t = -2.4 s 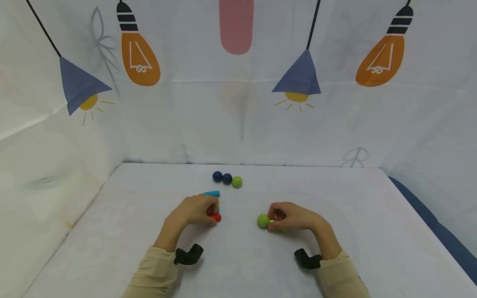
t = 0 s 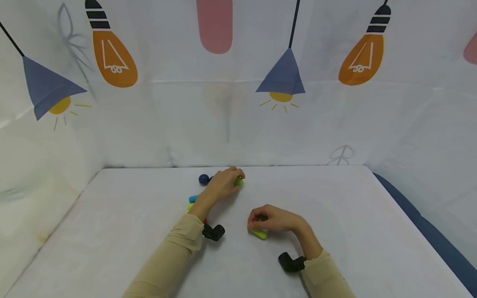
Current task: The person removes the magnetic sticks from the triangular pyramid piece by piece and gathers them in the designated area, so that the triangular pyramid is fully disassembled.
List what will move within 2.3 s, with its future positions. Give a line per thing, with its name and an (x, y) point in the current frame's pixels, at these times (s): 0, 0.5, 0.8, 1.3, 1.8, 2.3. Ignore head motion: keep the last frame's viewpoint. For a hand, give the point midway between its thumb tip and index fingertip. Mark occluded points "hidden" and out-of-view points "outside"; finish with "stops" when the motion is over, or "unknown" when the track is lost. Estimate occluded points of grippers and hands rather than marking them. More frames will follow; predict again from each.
yellow magnetic stick: (259, 233) (255, 233) (250, 223) (248, 209) (235, 214) (202, 225)
left hand: (242, 185) (240, 181) (241, 192) (247, 213) (234, 218) (200, 227)
right hand: (251, 231) (251, 227) (255, 220) (258, 213) stops

